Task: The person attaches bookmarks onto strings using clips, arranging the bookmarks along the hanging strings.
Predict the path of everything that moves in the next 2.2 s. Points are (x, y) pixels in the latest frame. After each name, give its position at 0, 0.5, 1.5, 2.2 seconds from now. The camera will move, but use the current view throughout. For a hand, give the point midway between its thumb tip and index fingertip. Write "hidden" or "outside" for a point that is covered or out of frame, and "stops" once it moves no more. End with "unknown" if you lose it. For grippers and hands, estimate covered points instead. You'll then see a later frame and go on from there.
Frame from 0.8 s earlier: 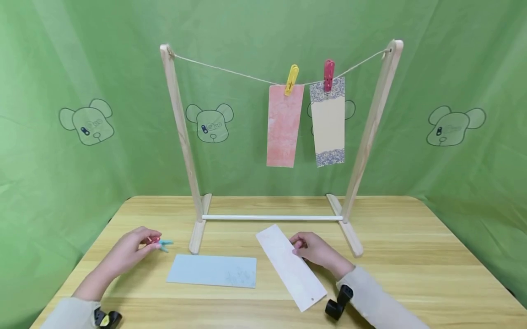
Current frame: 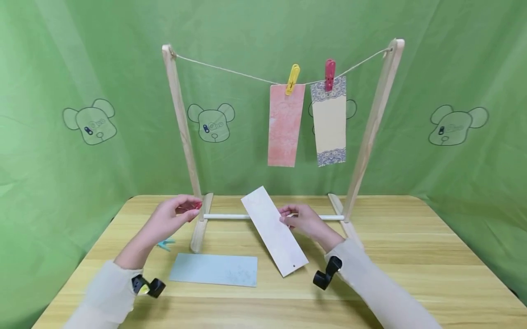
white bookmark: (274, 231) (261, 200) (252, 162) (252, 144)
red clothespin: (194, 206) (211, 177) (231, 106) (240, 65)
left hand: (214, 206) (232, 179) (250, 95) (257, 50)
right hand: (292, 215) (284, 191) (278, 158) (278, 140)

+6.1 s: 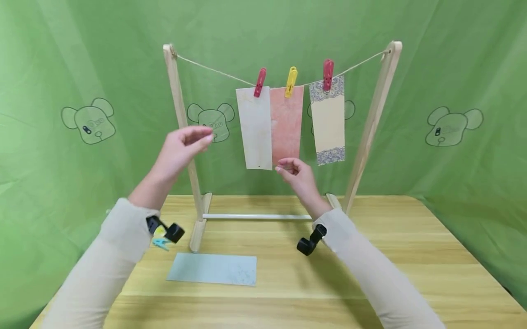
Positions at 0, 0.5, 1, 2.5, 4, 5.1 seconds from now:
light blue bookmark: (213, 270) (213, 270) (213, 270) (213, 273) (231, 198) (222, 142)
turquoise clothespin: (162, 243) (162, 243) (162, 243) (162, 243) (169, 208) (207, 88)
left hand: (227, 135) (200, 200) (177, 224) (184, 242) (189, 207) (224, 74)
right hand: (290, 166) (272, 211) (260, 245) (252, 262) (268, 211) (254, 167)

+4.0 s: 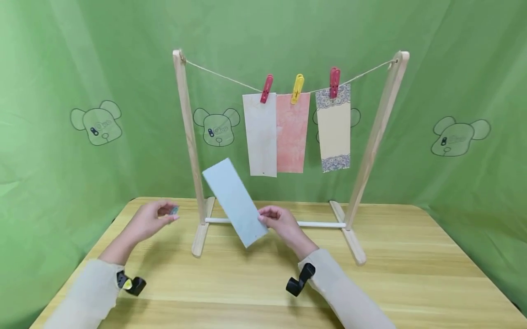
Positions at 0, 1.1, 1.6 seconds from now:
light blue bookmark: (235, 202) (228, 146) (230, 134)
turquoise clothespin: (174, 211) (216, 94) (221, 63)
left hand: (192, 210) (232, 79) (239, 44)
right hand: (271, 216) (258, 171) (260, 160)

